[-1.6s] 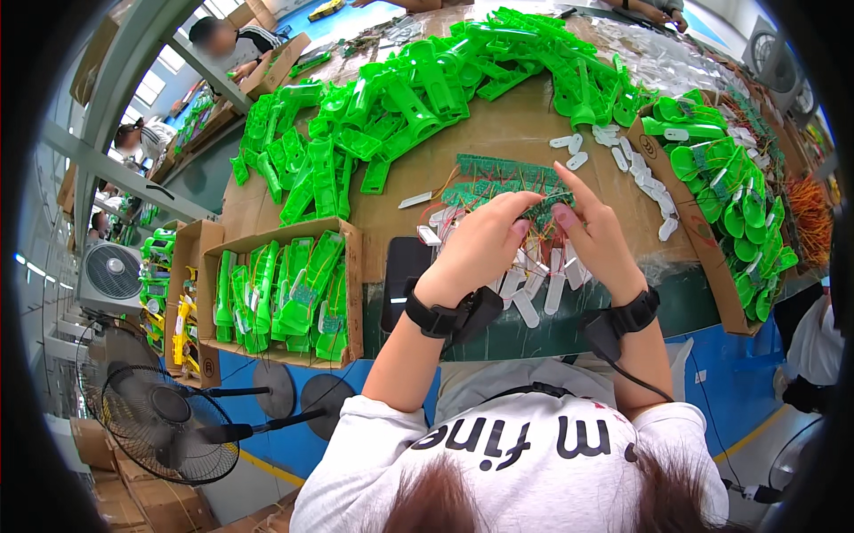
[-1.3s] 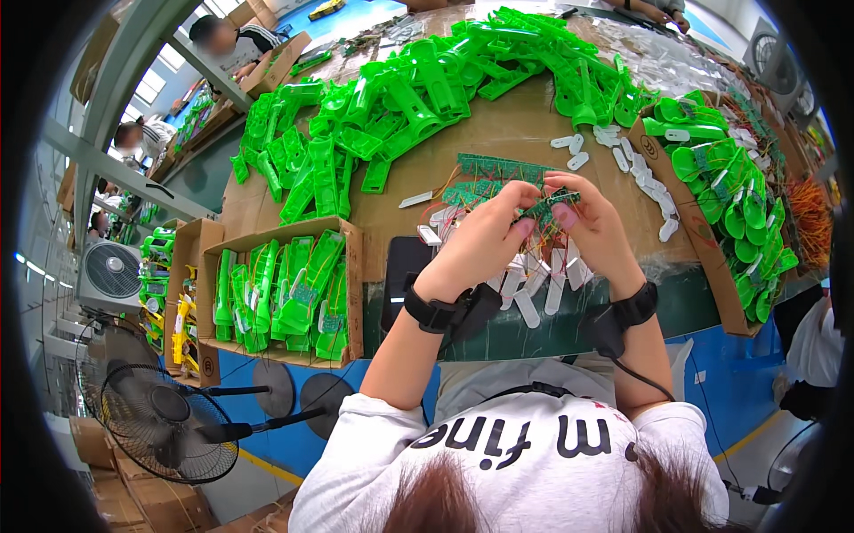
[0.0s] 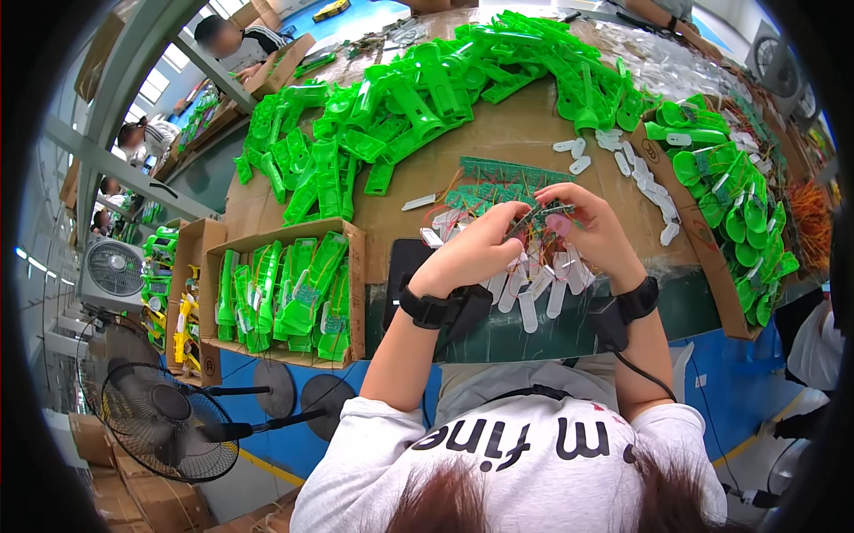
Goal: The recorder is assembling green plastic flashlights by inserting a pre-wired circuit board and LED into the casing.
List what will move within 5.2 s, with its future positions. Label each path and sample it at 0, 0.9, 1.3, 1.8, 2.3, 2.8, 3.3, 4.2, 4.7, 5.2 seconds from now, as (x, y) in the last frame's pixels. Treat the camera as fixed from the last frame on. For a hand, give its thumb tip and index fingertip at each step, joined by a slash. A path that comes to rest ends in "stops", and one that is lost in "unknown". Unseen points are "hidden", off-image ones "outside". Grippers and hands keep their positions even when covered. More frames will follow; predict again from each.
green circuit board strip with wired LEDs: (540, 216) (546, 210) (551, 209) (569, 194) (543, 213) (540, 208) (551, 209) (528, 222) (531, 223) (527, 218)
green circuit board strip with wired LEDs: (480, 196) (480, 196) (480, 196) (480, 196) (480, 196) (480, 196) (480, 196) (480, 196) (480, 196) (517, 202)
left hand: (527, 240)/(523, 212) (521, 222)/(523, 207) (529, 229)/(528, 207) (523, 226)/(499, 194) (515, 245)/(527, 204) (519, 220)/(511, 207) (509, 216)/(500, 200) (484, 209)/(475, 192) (508, 242)/(506, 214) (491, 217)/(474, 182)
right hand: (549, 222)/(541, 204) (549, 215)/(551, 198) (554, 211)/(559, 198) (566, 198)/(572, 181) (548, 220)/(538, 191) (538, 214)/(541, 198) (543, 207)/(553, 197) (565, 195)/(571, 196) (539, 253)/(546, 230) (560, 235)/(564, 216)

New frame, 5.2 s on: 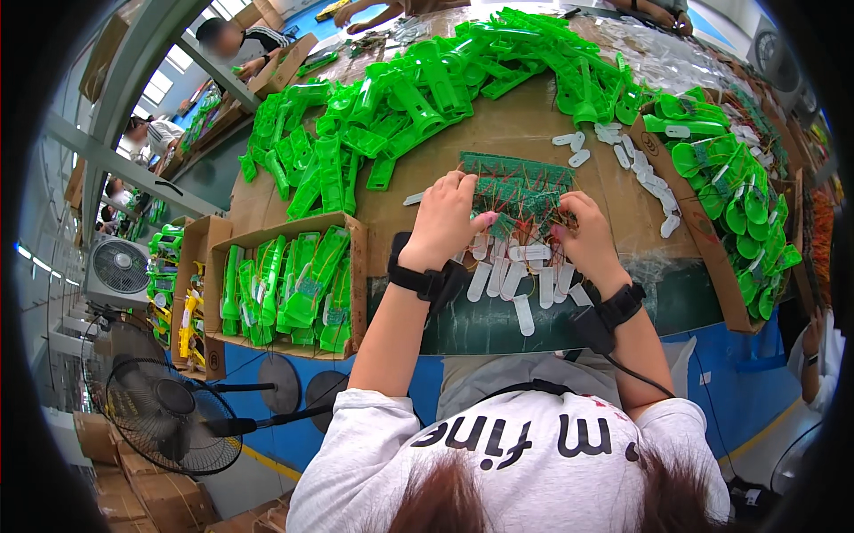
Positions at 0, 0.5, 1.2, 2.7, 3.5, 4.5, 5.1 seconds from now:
green circuit board strip with wired LEDs: (516, 168) (521, 169) (541, 169) (521, 165) (503, 167) (494, 165) (483, 166)
left hand: (490, 210)/(472, 176) (478, 174)/(466, 177) (529, 169)/(514, 161) (514, 166)/(502, 169) (487, 175)/(483, 165) (475, 173)/(476, 163) (479, 169)/(477, 164)
right hand: (559, 228)/(562, 209) (567, 173)/(572, 156) (562, 165)/(555, 155) (529, 162)/(535, 160) (521, 169)/(514, 159) (510, 157)/(509, 135) (494, 169)/(494, 159)

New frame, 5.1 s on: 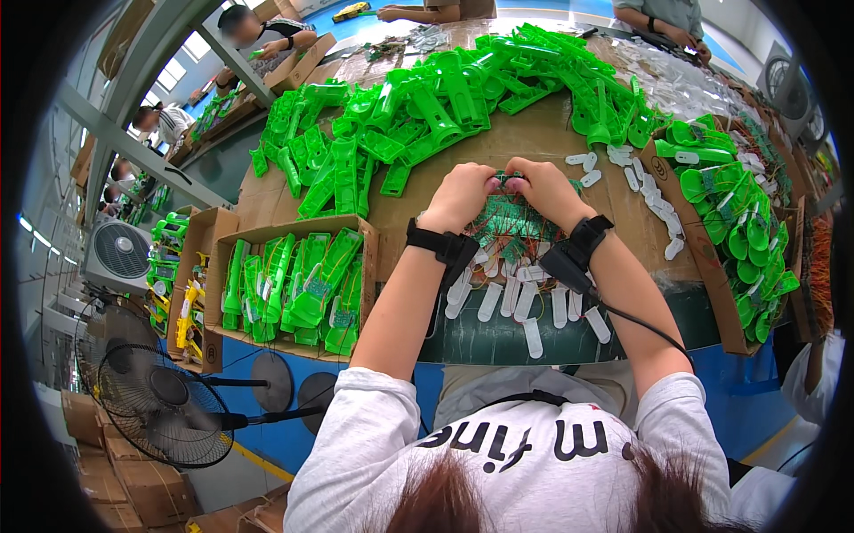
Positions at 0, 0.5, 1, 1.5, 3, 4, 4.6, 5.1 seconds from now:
green circuit board strip with wired LEDs: (502, 180) (500, 180) (526, 182) stops
green circuit board strip with wired LEDs: (508, 211) (508, 211) (508, 211) (532, 215) (542, 214) (558, 214) (548, 204) (543, 202)
left hand: (494, 182)/(493, 177) (487, 182)/(482, 185) (468, 167)/(459, 170) (484, 221)/(475, 213) (501, 205)/(491, 176) (552, 217)/(538, 214) (540, 212)/(535, 196) (534, 211)/(523, 210)
right hand: (508, 183)/(509, 174) (506, 179)/(509, 175) (542, 167)/(541, 157) (597, 213)/(599, 208) (581, 223)/(582, 208) (564, 215)/(566, 209) (554, 215)/(556, 199) (548, 208)/(552, 199)

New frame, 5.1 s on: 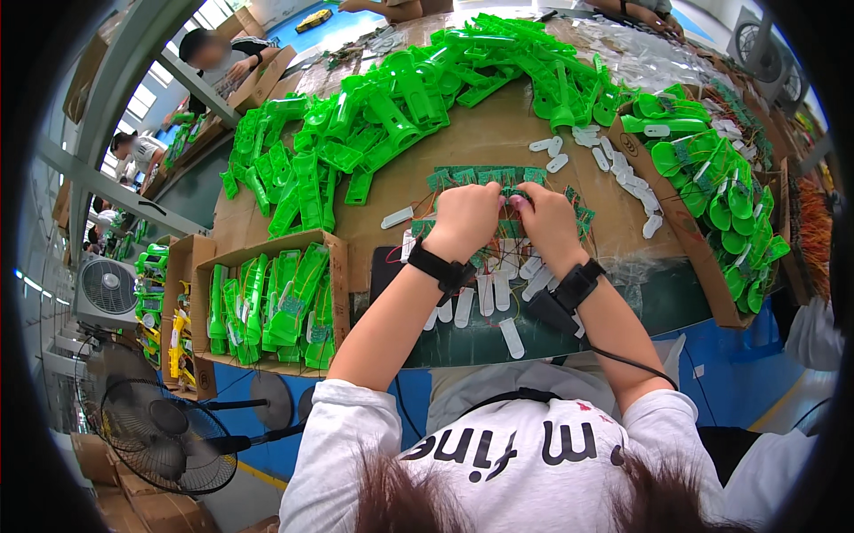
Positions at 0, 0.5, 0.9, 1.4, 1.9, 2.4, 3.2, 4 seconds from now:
green circuit board strip with wired LEDs: (508, 193) (513, 201) (503, 195) (501, 195) (488, 195) (488, 198) (496, 202) (508, 209)
left hand: (501, 203)/(489, 203) (481, 204)/(474, 193) (498, 203)/(492, 191) (499, 201)/(485, 199) (478, 197)/(479, 185) (478, 196)/(471, 196) (474, 225)/(473, 215) (498, 223)/(483, 226)
right hand: (515, 199)/(518, 189) (525, 197)/(527, 174) (509, 209)/(507, 192) (511, 197)/(511, 191) (500, 192)/(501, 165) (491, 195)/(495, 187) (528, 239)/(532, 218) (520, 219)/(524, 210)

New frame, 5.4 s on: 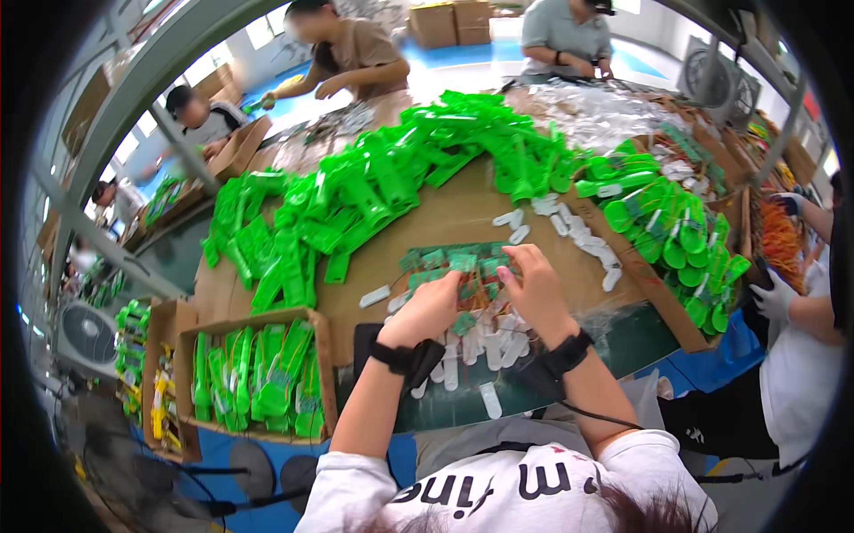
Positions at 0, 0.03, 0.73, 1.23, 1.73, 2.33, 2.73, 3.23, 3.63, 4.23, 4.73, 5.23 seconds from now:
green circuit board strip with wired LEDs: (478, 274) (469, 276) (449, 296) (455, 293) (420, 291) (426, 295) (429, 299) (419, 309) (422, 307) (429, 306) stops
left hand: (455, 299)/(456, 285) (454, 299)/(458, 283) (456, 301)/(450, 302) (458, 298)/(451, 298) (414, 304)/(401, 290) (430, 307)/(418, 304) (436, 304)/(421, 310) (424, 313)/(421, 309) (425, 310)/(422, 303) (427, 310)/(419, 317) (409, 302)/(401, 298) (405, 283)/(395, 272)
right hand: (496, 276)/(499, 253) (490, 279)/(494, 252) (469, 293)/(472, 285) (472, 289)/(478, 285) (462, 290)/(458, 268) (453, 289)/(457, 279) (451, 291)/(458, 292) (439, 303)/(446, 281) (443, 303)/(449, 290) (439, 306)/(450, 295) (451, 290)/(450, 271) (503, 242)/(511, 233)

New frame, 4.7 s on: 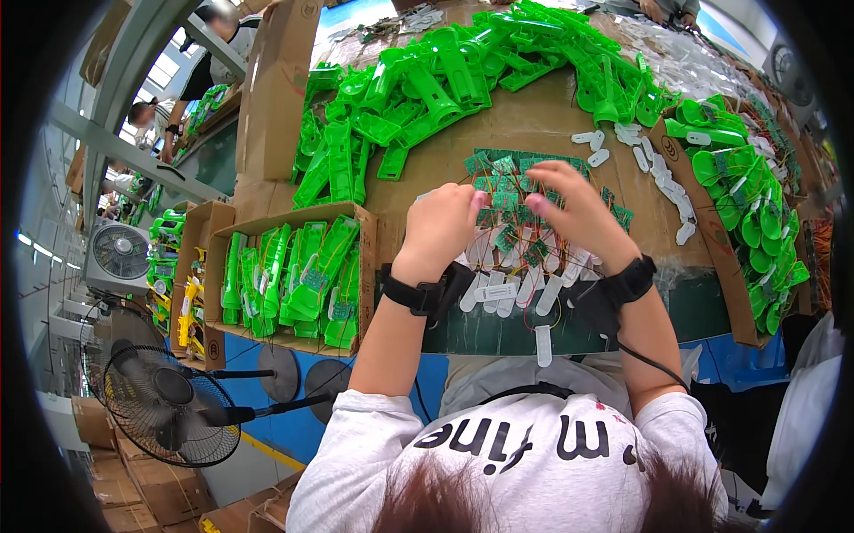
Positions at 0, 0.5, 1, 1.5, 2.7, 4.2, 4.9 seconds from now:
green circuit board strip with wired LEDs: (520, 165) (533, 166) (530, 166) (559, 166) (556, 169) (545, 163) (532, 164)
left hand: (483, 202)/(474, 197) (478, 183)/(468, 169) (486, 191)/(467, 166) (545, 183)/(536, 147) (545, 184)/(544, 161) (530, 174)/(517, 155) (517, 170)/(514, 143)
right hand: (533, 198)/(534, 177) (591, 162)/(599, 155) (578, 179)/(582, 173) (586, 176)/(580, 169) (558, 180)/(556, 156) (560, 172)/(560, 164) (543, 178)/(553, 173)

